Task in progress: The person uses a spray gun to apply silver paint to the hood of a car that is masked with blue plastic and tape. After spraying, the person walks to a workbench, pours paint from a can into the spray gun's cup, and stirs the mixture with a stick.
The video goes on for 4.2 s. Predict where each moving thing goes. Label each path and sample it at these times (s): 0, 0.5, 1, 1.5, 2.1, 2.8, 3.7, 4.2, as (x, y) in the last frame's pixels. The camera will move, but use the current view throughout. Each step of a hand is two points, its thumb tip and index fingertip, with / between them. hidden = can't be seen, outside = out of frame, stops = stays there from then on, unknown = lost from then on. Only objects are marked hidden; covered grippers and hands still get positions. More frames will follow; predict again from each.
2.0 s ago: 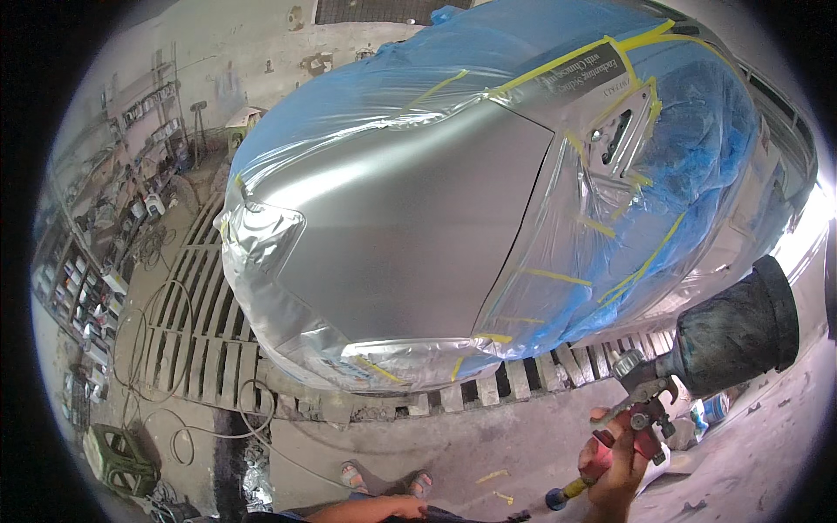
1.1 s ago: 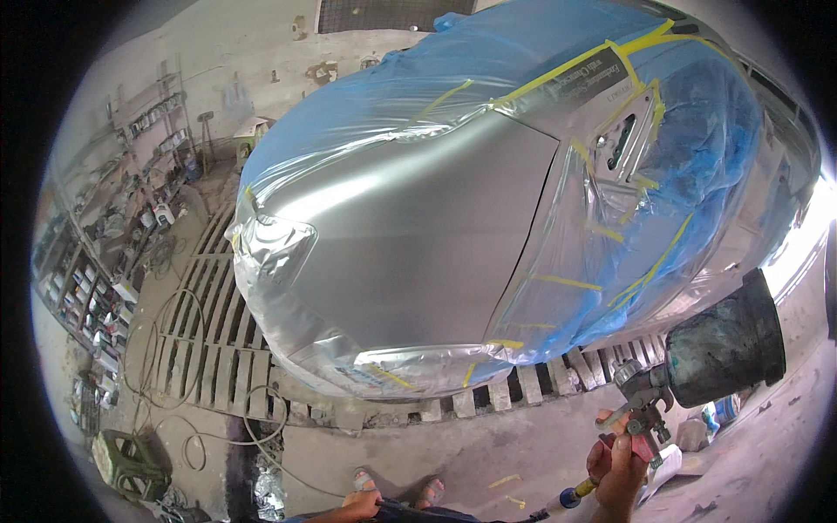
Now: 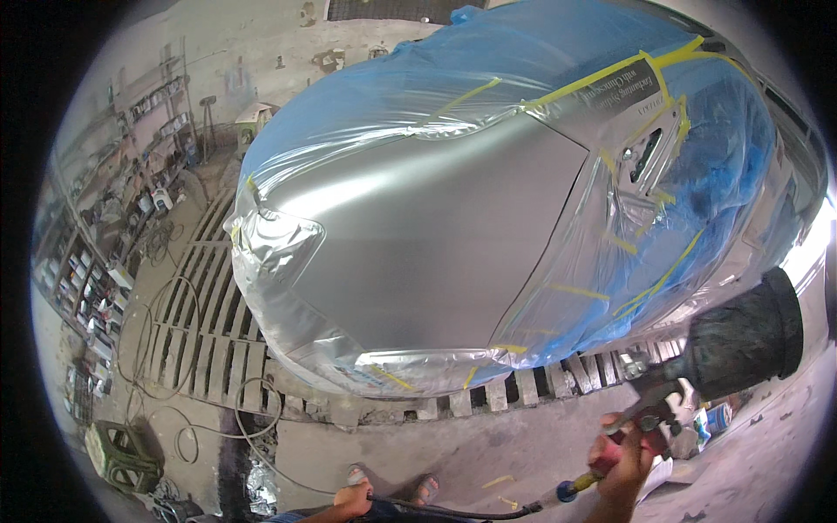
spray gun with black paint cup: (688, 370) (635, 391) (758, 337) (726, 287) (800, 199) outside (220, 134) (683, 299)
long air hose: (388, 501) (388, 502) (409, 489) (425, 493) (427, 491) (388, 504) (383, 493) (365, 479)
left hand: (375, 499)/(373, 489) (376, 498)/(372, 488) (394, 487)/(391, 476) (417, 494)/(407, 479) (415, 499)/(420, 484) (371, 507)/(390, 497) (363, 491)/(373, 481) (351, 475)/(356, 466)
right hand: (635, 421)/(614, 421) (529, 471)/(531, 449) (717, 392)/(694, 388) (689, 388)/(659, 380) (805, 273)/(780, 284) outside/(513, 32) (180, 206)/(230, 201) (565, 505)/(570, 465)

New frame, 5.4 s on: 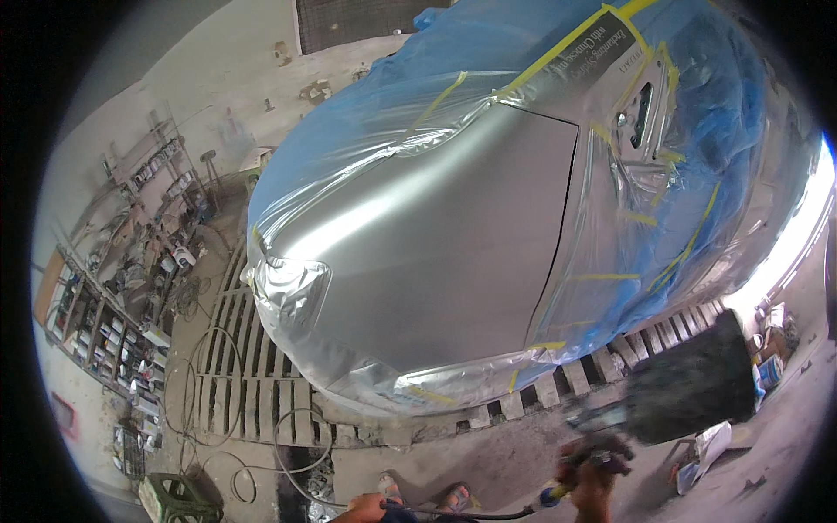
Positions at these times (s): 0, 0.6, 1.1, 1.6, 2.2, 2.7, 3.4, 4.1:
spray gun with black paint cup: (634, 412) (525, 465) (645, 440) (566, 468) (440, 502) (597, 463) (612, 461) (587, 451)
long air hose: (403, 510) (381, 520) (407, 518) (379, 522) (374, 522) (399, 516) (398, 514) (392, 520)
left hand: (394, 510)/(384, 507) (362, 522)/(357, 519) (386, 522)/(381, 518) outside/(355, 522) outside/(353, 521) (378, 519)/(378, 516) (376, 522)/(374, 517) outside/(368, 519)
right hand: (590, 455)/(575, 448) (487, 482)/(482, 471) (593, 452)/(587, 443) (506, 471)/(504, 461) (474, 480)/(474, 472) (542, 463)/(547, 452) (560, 462)/(558, 452) (539, 459)/(537, 452)

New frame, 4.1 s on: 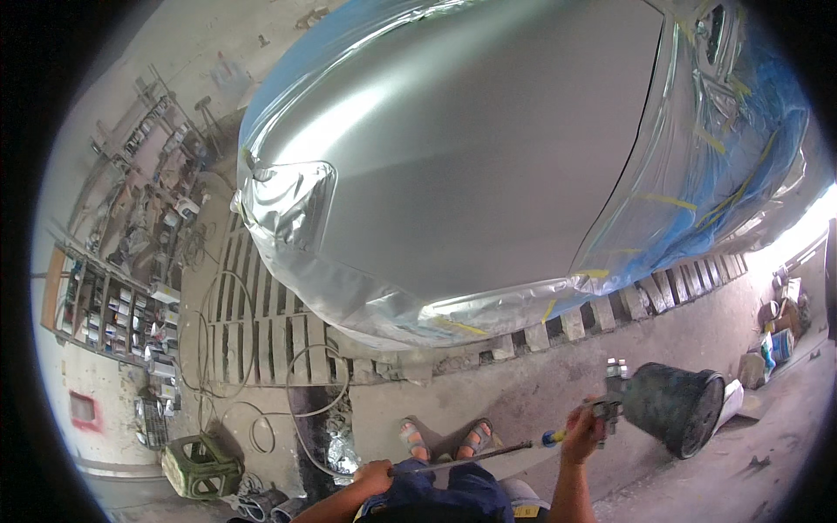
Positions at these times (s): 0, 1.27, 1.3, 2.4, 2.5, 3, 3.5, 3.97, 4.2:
spray gun with black paint cup: (634, 403) (517, 420) (557, 414) (620, 395) (583, 402) (651, 380) (611, 402) (552, 458) (561, 435)
long air hose: (416, 469) (410, 485) (413, 484) (419, 477) (415, 480) (418, 476) (427, 480) (427, 476) (430, 485)
left hand: (392, 478)/(391, 470) (389, 487)/(388, 480) (389, 487)/(389, 480) (398, 479)/(395, 473) (391, 480)/(392, 473) (394, 480)/(392, 474) (405, 483)/(403, 475) (405, 482)/(402, 477) (404, 488)/(403, 484)
right hand: (583, 408)/(581, 399) (506, 433)/(508, 428) (519, 430)/(520, 425) (578, 416)/(575, 412) (543, 428)/(541, 423) (615, 396)/(613, 396) (568, 430)/(569, 423) (537, 439)/(537, 430) (533, 440)/(533, 432)

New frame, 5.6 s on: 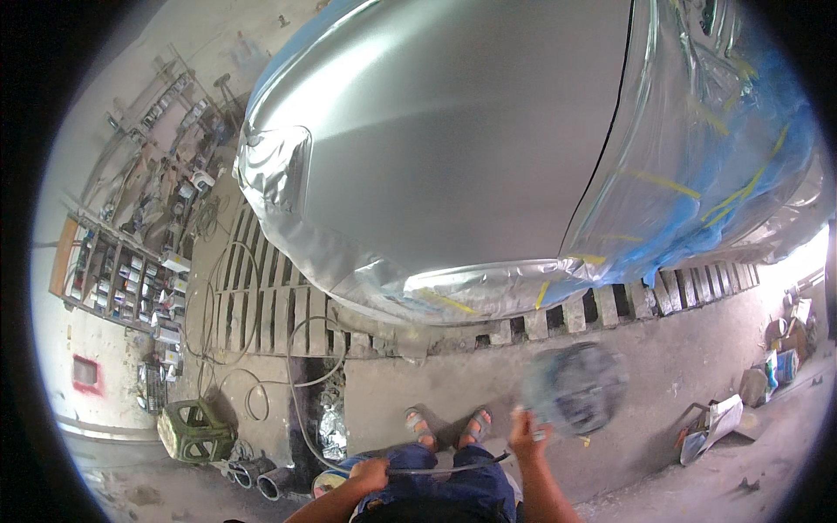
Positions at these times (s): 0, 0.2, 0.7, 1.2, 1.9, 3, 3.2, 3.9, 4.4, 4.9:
spray gun with black paint cup: (565, 392) (471, 440) (625, 415) (517, 433) (512, 439) (616, 431) (672, 421) (706, 434) (569, 421) (791, 379)
long air hose: (411, 472) (402, 481) (400, 465) (388, 479) (403, 477) (404, 454) (411, 451) (402, 446) (388, 444) (428, 441)
left hand: (384, 474)/(385, 468) (379, 485)/(380, 479) (381, 471)/(380, 466) (368, 482)/(368, 475) (381, 481)/(379, 475) (379, 460)/(380, 454) (386, 456)/(386, 451) (376, 451)/(377, 444) (361, 450)/(362, 444) (406, 448)/(402, 445)
right hand: (521, 413)/(525, 406) (477, 431)/(481, 422) (584, 411)/(588, 403) (482, 429)/(486, 422) (493, 433)/(492, 426) (553, 425)/(551, 414) (612, 418)/(611, 407) (639, 433)/(636, 419) (458, 447)/(462, 427) (733, 406)/(712, 391)

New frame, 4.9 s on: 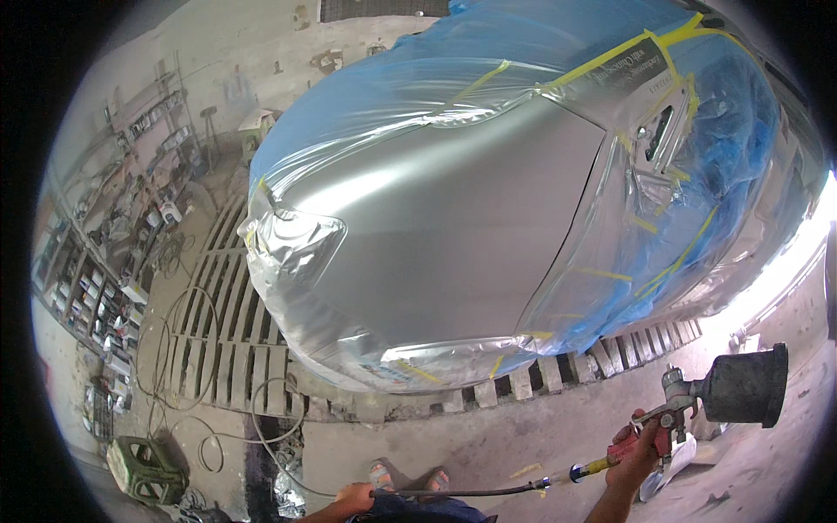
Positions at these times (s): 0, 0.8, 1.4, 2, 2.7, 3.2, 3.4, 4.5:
spray gun with black paint cup: (706, 392) (753, 350) (686, 284) (786, 97) outside (316, 13) (190, 144) (659, 319)
long air hose: (396, 492) (423, 484) (417, 476) (455, 483) (334, 448) (442, 483) (443, 477) (396, 464)
left hand: (377, 498)/(371, 496) (404, 490)/(402, 482) (398, 479)/(401, 472) (443, 489)/(445, 482) (430, 500)/(438, 493) (428, 486)/(430, 482) (423, 480)/(427, 476) (375, 461)/(377, 457)
right hand: (659, 418)/(642, 414) (715, 382)/(702, 378) (625, 388)/(607, 389) (824, 197)/(799, 216) outside/(705, 57) (300, 55)/(358, 89) (175, 200)/(203, 209) (588, 415)/(568, 413)

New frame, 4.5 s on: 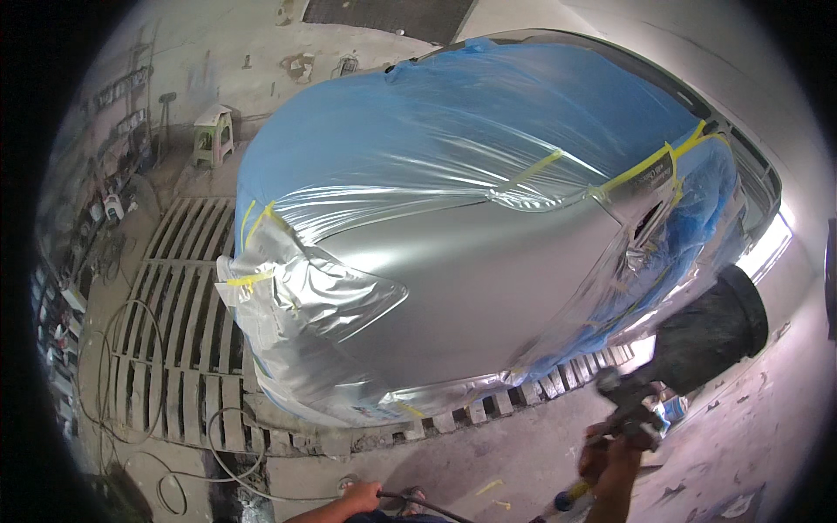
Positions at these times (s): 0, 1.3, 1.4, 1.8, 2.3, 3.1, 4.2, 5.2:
spray gun with black paint cup: (660, 369) (631, 432) (592, 449) (560, 457) (546, 481) (498, 491) (567, 462) (484, 476)
long air hose: (402, 498) (384, 509) (370, 514) (357, 521) (365, 520) outside outside outside
left hand: (381, 498)/(379, 493) (366, 517)/(359, 514) (351, 522)/(344, 520) outside outside outside outside outside
right hand: (622, 432)/(602, 433) (599, 441)/(594, 433) (554, 456)/(546, 447) (524, 466)/(515, 460) (506, 477)/(500, 474) (473, 483)/(469, 478) (530, 468)/(525, 466) (454, 495)/(455, 486)

